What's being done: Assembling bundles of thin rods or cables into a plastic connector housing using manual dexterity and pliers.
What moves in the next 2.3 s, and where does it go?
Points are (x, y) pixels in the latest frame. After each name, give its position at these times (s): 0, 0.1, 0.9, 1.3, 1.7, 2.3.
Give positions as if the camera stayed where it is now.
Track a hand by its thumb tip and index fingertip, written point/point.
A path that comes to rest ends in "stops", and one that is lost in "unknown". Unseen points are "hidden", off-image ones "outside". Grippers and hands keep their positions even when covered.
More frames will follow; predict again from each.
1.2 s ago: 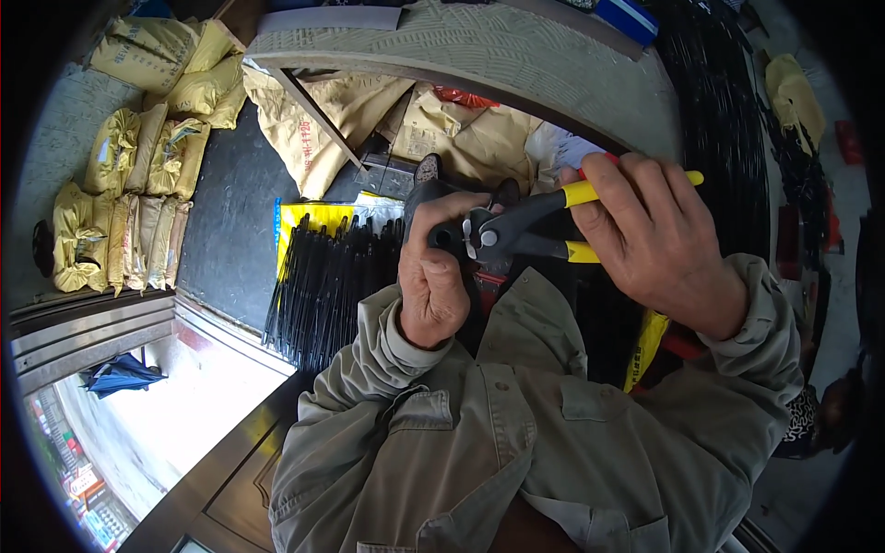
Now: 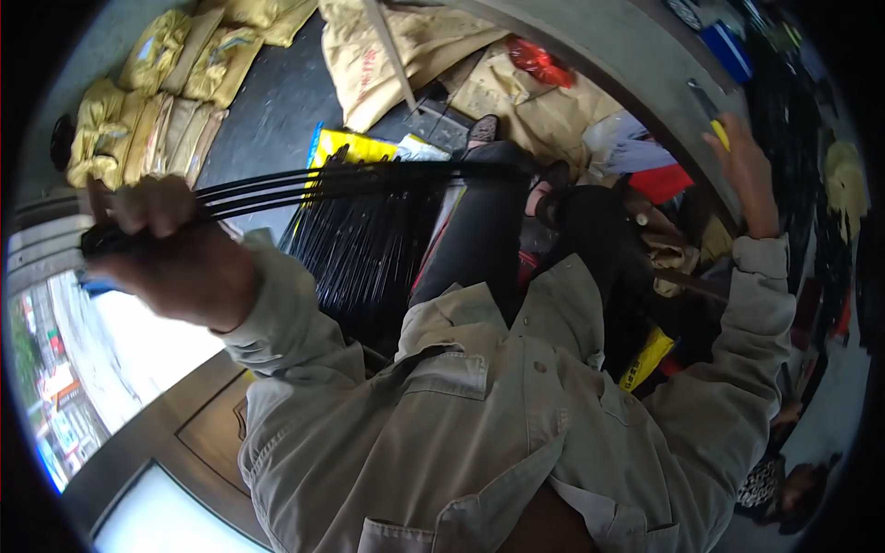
yellow-handled pliers: (712, 119) (728, 116) (738, 132) stops
black rod bundle with plastic connector: (297, 185) (226, 199) hidden hidden hidden hidden
left hand: (102, 285)/(121, 166) (73, 408)/(45, 301) (463, 149)/(454, 112) (674, 224)/(707, 207) (770, 236)/(789, 195) (689, 290)/(714, 285)
right hand: (713, 137)/(722, 122) (724, 129)/(734, 116) (765, 153)/(788, 168) (786, 155)/(785, 171) unknown

